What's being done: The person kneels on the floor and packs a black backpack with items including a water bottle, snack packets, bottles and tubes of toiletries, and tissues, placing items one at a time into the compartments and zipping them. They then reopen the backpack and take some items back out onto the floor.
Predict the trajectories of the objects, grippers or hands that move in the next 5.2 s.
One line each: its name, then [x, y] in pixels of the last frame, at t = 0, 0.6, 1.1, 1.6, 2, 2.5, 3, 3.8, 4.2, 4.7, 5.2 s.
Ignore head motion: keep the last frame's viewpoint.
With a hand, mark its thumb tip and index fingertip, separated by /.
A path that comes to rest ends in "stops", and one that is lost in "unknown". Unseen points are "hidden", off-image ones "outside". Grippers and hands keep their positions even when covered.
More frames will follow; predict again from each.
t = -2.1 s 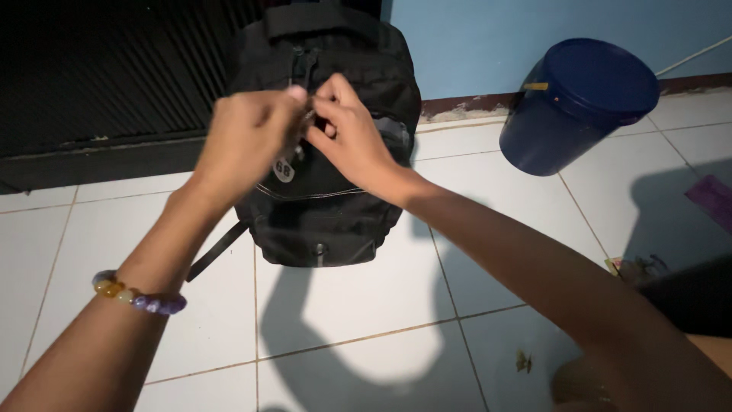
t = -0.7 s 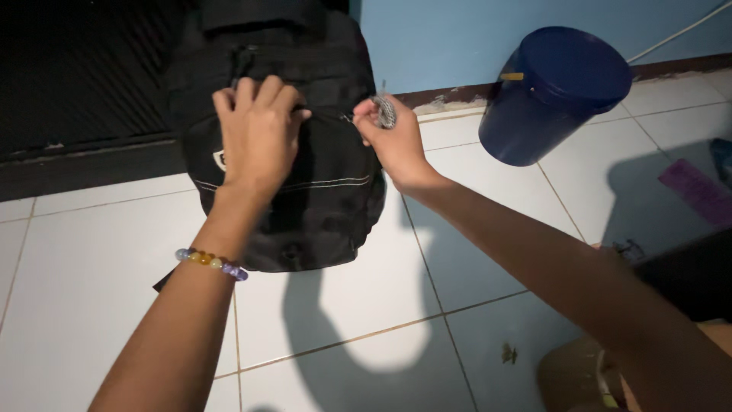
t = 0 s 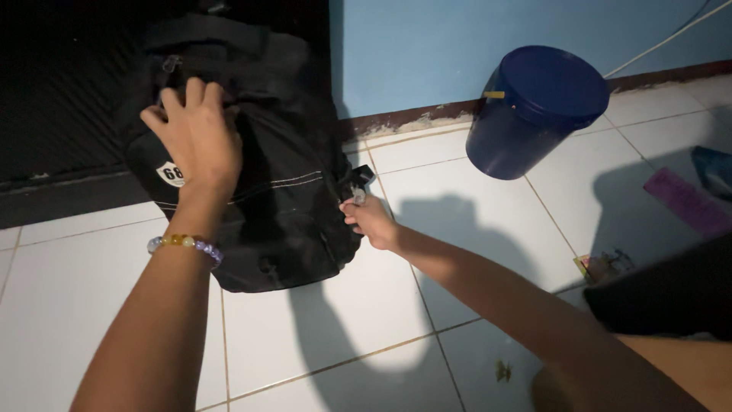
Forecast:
black backpack: [252, 154] [262, 156] [256, 158] [254, 161] [252, 160] [248, 159] [250, 155] [249, 157] [258, 178] [248, 179] [251, 178]
left hand: [228, 114]/[220, 102] [219, 203]/[236, 175] [216, 200]/[231, 177] [220, 200]/[234, 172] [230, 195]/[246, 167] [305, 164]/[304, 134] [274, 137]/[282, 124] [135, 197]/[140, 191] [179, 244]/[187, 244] [151, 220]/[155, 210] [210, 223]/[192, 194]
right hand: [345, 209]/[348, 209] [409, 224]/[412, 225] [356, 221]/[368, 196] [341, 210]/[346, 220] [351, 180]/[349, 194] [300, 143]/[314, 154] [312, 164]/[309, 136] [199, 194]/[199, 181] [253, 356]/[243, 344] [226, 251]/[224, 216] [267, 312]/[248, 301]

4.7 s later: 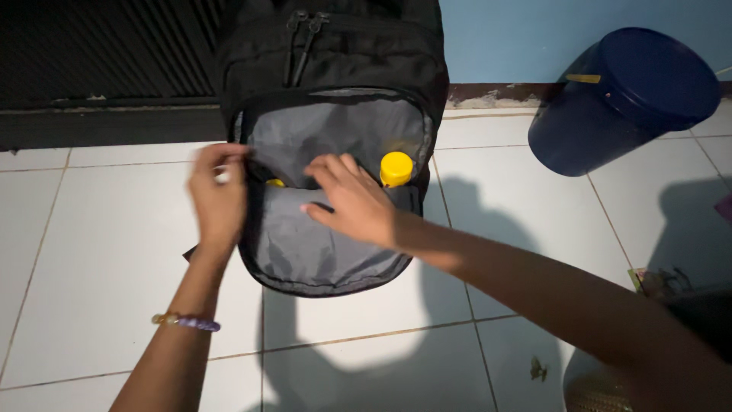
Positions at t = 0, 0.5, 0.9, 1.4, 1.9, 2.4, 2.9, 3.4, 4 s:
short yellow tube: [274, 183] [274, 183] [302, 198] [271, 181] [107, 246] [145, 278] [123, 263] [123, 274] [123, 274]
long yellow tube: [396, 172] [396, 172] [396, 172] [396, 172] [396, 172] [396, 172] [396, 172] [374, 178] [369, 177]
left hand: [232, 164]/[237, 154] [284, 176]/[269, 144] [292, 199]/[285, 174] [260, 171]/[244, 148] [78, 215]/[56, 217] [144, 289]/[132, 277] [130, 273]/[117, 246] [310, 195]/[323, 185] [374, 197]/[357, 170]
right hand: [307, 208]/[309, 172] [328, 273]/[311, 259] [305, 249]/[315, 248] [306, 210]/[305, 164] [160, 247]/[147, 229] [184, 280]/[182, 273] [172, 290]/[160, 282] [372, 182]/[379, 155] [375, 192]/[362, 161]

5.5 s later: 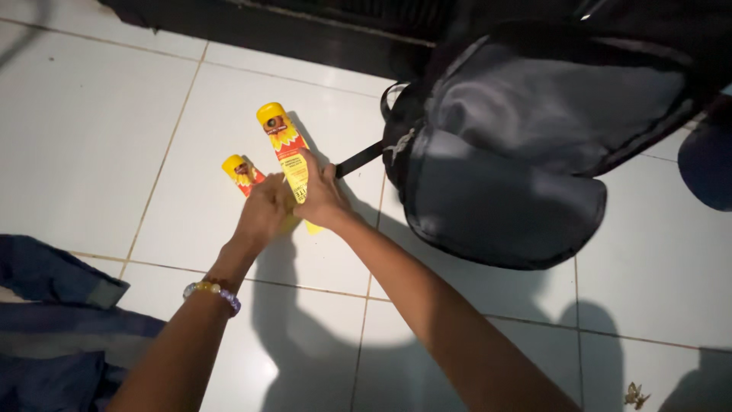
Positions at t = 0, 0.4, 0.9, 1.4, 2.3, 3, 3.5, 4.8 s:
black backpack: [543, 120] [543, 120] [543, 120] [535, 115] [536, 117] [567, 113] stops
green spouted pouch: hidden hidden hidden hidden [471, 189] [538, 110] [302, 113] [253, 159]
left hand: [283, 190]/[290, 173] [263, 221]/[262, 191] [278, 176]/[277, 161] [539, 153]/[523, 153] [480, 226]/[462, 227] [451, 169]/[447, 127] [313, 158]/[316, 153] [252, 197]/[230, 179]
right hand: [302, 213]/[303, 147] [289, 211]/[291, 154] [296, 190]/[273, 153] [512, 146]/[502, 144] [485, 189]/[475, 174] [573, 86]/[578, 61] [315, 68]/[323, 29] [289, 207]/[280, 164]

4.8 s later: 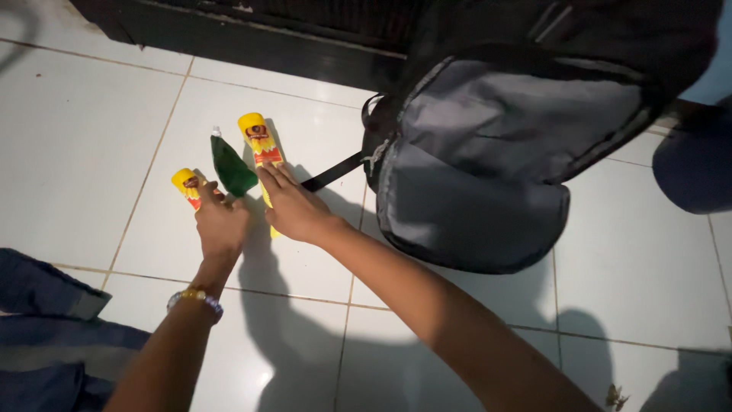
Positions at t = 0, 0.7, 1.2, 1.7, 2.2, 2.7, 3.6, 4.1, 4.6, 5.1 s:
black backpack: [520, 126] [546, 120] [494, 121] [524, 122] [520, 120] [531, 114] [531, 114] [545, 114] [530, 106] [547, 89]
lime green comb: hidden hidden hidden hidden [454, 186] [417, 101] [258, 240] stops
left hand: [236, 202]/[215, 185] [418, 187]/[425, 175] [467, 208]/[449, 208] [466, 234]/[443, 227] [462, 228]/[444, 225] [416, 154]/[410, 131] [256, 262]/[254, 267] [313, 186]/[313, 177] [381, 140]/[391, 126] [382, 144]/[393, 157]
right hand: [272, 212]/[262, 169] [491, 153]/[475, 144] [431, 191]/[419, 184] [450, 206]/[442, 203] [462, 187]/[462, 188] [436, 106]/[438, 89] [295, 235]/[277, 196] [401, 236]/[375, 212] [487, 264]/[459, 250] [641, 181]/[642, 161]

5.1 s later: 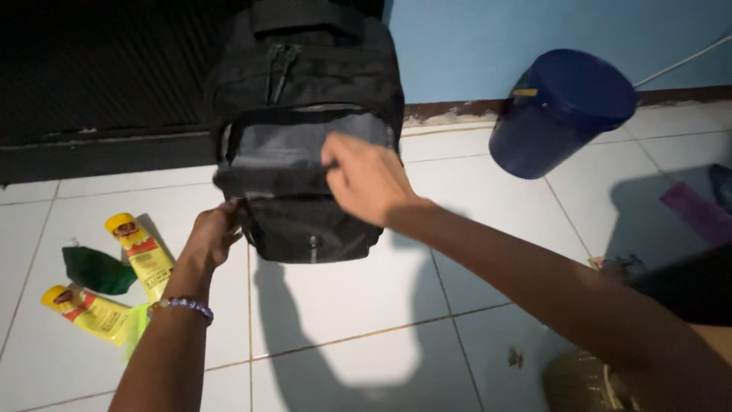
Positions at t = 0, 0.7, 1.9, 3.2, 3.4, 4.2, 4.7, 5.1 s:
black backpack: [311, 132] [310, 136] [315, 135] [307, 141] [308, 137] [304, 150] [306, 141] [305, 141]
left hand: [229, 204]/[244, 211] [207, 104]/[204, 110] [320, 126]/[323, 93] [298, 87]/[263, 92] [281, 80]/[267, 84] [275, 113]/[271, 110] [181, 85]/[175, 90] [194, 120]/[180, 103]
right hand: [339, 170]/[332, 159] [309, 128]/[299, 87] [377, 99]/[375, 101] [356, 75]/[346, 63] [302, 96]/[289, 82] [297, 129]/[292, 107] [304, 64]/[308, 64] [355, 58]/[356, 60]

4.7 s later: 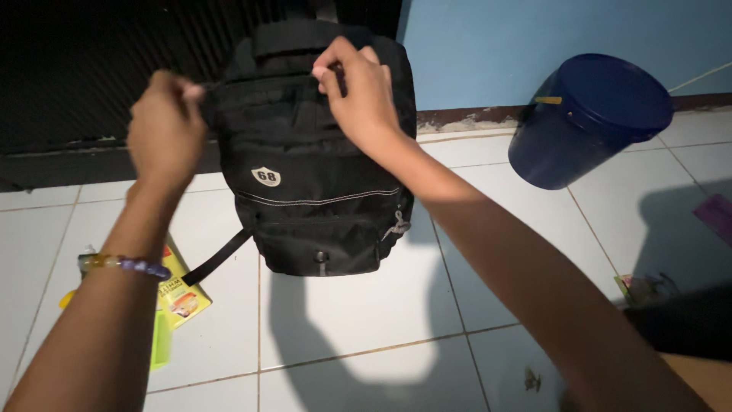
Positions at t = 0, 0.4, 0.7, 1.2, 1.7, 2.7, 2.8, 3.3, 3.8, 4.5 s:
black backpack: [318, 149] [317, 148] [327, 149] [318, 149] [317, 148] [316, 172] [318, 171] [321, 176] stops
jar with red lid: hidden hidden hidden hidden hidden [279, 193] [279, 193] [287, 179] [288, 183] [180, 141]
small beige bottle with white cap: hidden hidden hidden hidden hidden [304, 180] [304, 180] [304, 180] [315, 179] [179, 121]
left hand: [192, 93]/[187, 98] [206, 127]/[192, 111] [334, 90]/[325, 75] [305, 143]/[301, 138] [264, 175]/[276, 161] [230, 197]/[223, 202] [226, 186]/[215, 184] [293, 190]/[271, 177] [313, 201]/[272, 164] [191, 163]/[109, 105]
right hand: [316, 70]/[320, 71] [369, 64]/[370, 66] [374, 70]/[378, 69] [409, 173]/[410, 173] [286, 105]/[290, 101] [320, 335]/[305, 312] [324, 335]/[304, 313] [301, 221]/[305, 216] [329, 202]/[318, 183] [248, 91]/[256, 44]

